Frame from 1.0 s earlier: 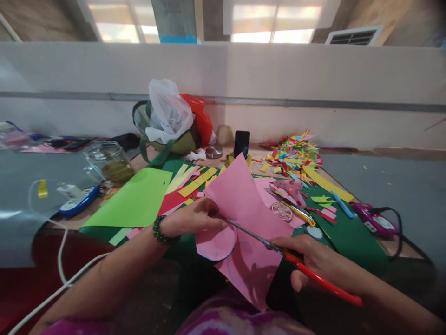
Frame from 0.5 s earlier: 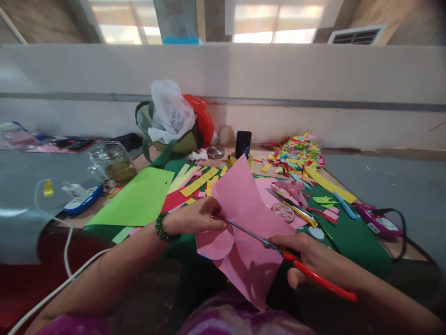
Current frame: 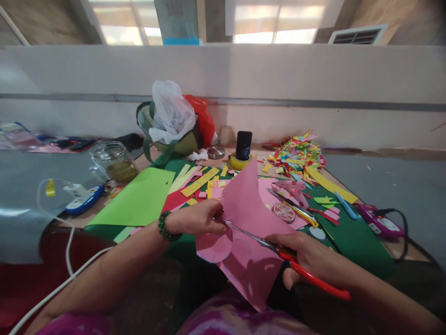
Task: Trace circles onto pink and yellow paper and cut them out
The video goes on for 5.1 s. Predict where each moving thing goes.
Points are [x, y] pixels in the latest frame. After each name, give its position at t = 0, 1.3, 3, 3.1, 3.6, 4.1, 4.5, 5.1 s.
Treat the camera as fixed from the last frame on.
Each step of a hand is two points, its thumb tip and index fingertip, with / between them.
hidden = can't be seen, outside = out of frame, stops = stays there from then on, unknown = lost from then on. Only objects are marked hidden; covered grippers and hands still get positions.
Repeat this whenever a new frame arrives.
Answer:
red and yellow handled scissors: [280, 251] [266, 242] [280, 213] [286, 229] [271, 246] [269, 245] [266, 244] [269, 247]
pink paper sheet with traced circles: [251, 231] [243, 239] stops
pink paper circle: [214, 245] [212, 218] [220, 207] [213, 202] [232, 211] [232, 214] stops
left hand: [226, 229]/[216, 225] [220, 211]/[217, 208] [230, 209]/[225, 219] [224, 205]/[221, 208] [245, 211]/[239, 214] [246, 215]/[242, 215] [244, 215]/[240, 214] [243, 217]/[242, 215]
right hand: [273, 290]/[263, 252] [266, 264]/[252, 244] [274, 228]/[260, 205] [290, 245]/[265, 222] [280, 269]/[254, 246] [276, 265]/[252, 244] [273, 264]/[250, 244] [276, 268]/[252, 246]

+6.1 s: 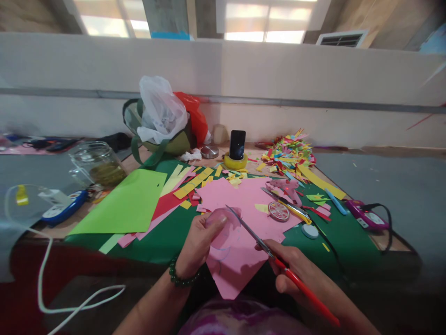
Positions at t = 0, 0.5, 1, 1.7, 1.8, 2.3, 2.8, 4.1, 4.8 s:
red and yellow handled scissors: [273, 258] [275, 262] [275, 264] [272, 262] [272, 262] [275, 266] [279, 270] stops
pink paper circle: [221, 229] [221, 231] [221, 233] [219, 239] [219, 239] [219, 243] [220, 250] [217, 253] [217, 256]
left hand: [231, 218]/[236, 217] [229, 216]/[237, 219] [230, 218]/[237, 222] [233, 225]/[242, 226] [233, 225]/[242, 227] [234, 227]/[242, 232] [231, 229]/[235, 238] [232, 239]/[224, 247] [227, 244]/[227, 249]
right hand: [281, 288]/[262, 268] [282, 294]/[263, 271] [296, 306]/[263, 270] [294, 297]/[271, 279] [294, 297]/[272, 280] [294, 300]/[270, 282] [299, 311]/[270, 283] [287, 317]/[271, 285] [273, 320]/[272, 284]

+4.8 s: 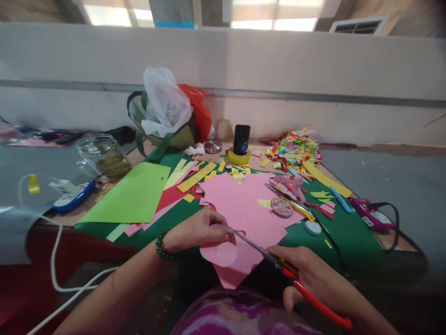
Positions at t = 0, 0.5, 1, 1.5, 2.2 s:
red and yellow handled scissors: [280, 263] [283, 262] [313, 244] [321, 259] [311, 258]
pink paper sheet with traced circles: [244, 225] [244, 225] [244, 225] [244, 225] [232, 207]
pink paper circle: [219, 248] [219, 250] [226, 176] [260, 181] [260, 181]
left hand: [229, 236]/[229, 241] [230, 238]/[229, 243] [228, 173]/[225, 175] [243, 177]/[236, 180] [212, 234]/[204, 227]
right hand: [273, 310]/[272, 276] [279, 294]/[275, 274] [313, 257]/[290, 236] [335, 282]/[294, 253] [332, 281]/[288, 250]

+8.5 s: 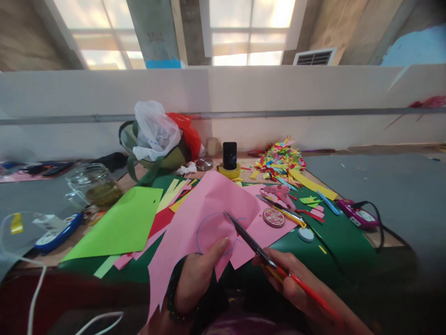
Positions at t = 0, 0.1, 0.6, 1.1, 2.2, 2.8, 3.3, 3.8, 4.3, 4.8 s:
red and yellow handled scissors: [270, 262] [270, 262] [278, 270] [278, 272] hidden [289, 278] [293, 280] stops
pink paper sheet with traced circles: [202, 223] [202, 223] [209, 224] [214, 227] [220, 229] [223, 230] [226, 231] [230, 228] [231, 225] [233, 226]
left hand: [222, 240]/[225, 254] [222, 241]/[224, 258] [225, 248]/[225, 253] [225, 253]/[224, 260] [227, 267]/[207, 288] [230, 267]/[216, 279] [230, 273]/[216, 285] [231, 250]/[216, 268] [232, 252]/[199, 271] [232, 256]/[199, 268]
right hand: [291, 286]/[257, 274] [293, 287]/[258, 276] [308, 301]/[269, 285] [313, 309]/[276, 289] unknown

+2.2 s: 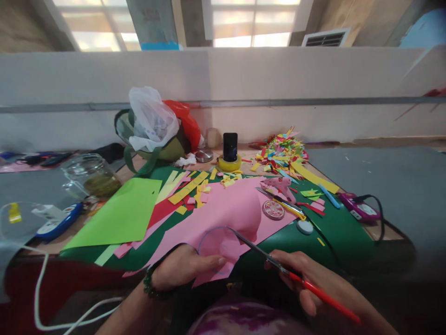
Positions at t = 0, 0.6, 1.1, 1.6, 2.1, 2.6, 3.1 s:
pink paper sheet with traced circles: [217, 221] [221, 222] [224, 223] [228, 220] [229, 217] stops
left hand: [224, 258]/[204, 278] [227, 259]/[213, 270] [227, 265]/[213, 275] [228, 242]/[213, 259] [229, 244]/[196, 261] [229, 248]/[196, 259] [230, 250]/[194, 259]

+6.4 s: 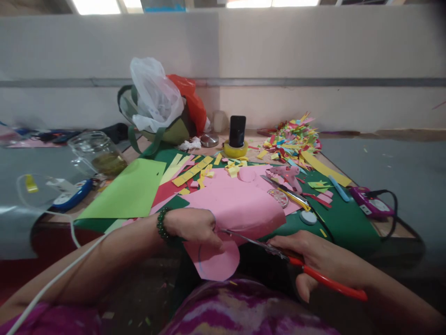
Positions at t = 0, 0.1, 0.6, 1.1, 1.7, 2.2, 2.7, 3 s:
red and yellow handled scissors: [287, 257] [287, 256] [286, 256] [285, 256] [284, 256] [276, 220] [253, 197] [247, 195]
pink paper sheet with traced circles: [236, 212] [235, 212] [234, 210] [235, 212] [235, 215] [234, 210] [226, 182] [223, 183]
left hand: [226, 250]/[205, 249] [226, 250]/[204, 251] [226, 248]/[205, 245] [224, 251]/[202, 240] [224, 252]/[201, 237] [221, 180]/[226, 171] [232, 161]/[229, 170] [225, 167]/[223, 170]
right hand: [293, 305]/[274, 269] [288, 310]/[276, 269] [283, 302]/[273, 267] [283, 303]/[276, 270] [281, 302]/[274, 269] [267, 231]/[265, 228] [235, 202]/[243, 195] [239, 206]/[241, 197]

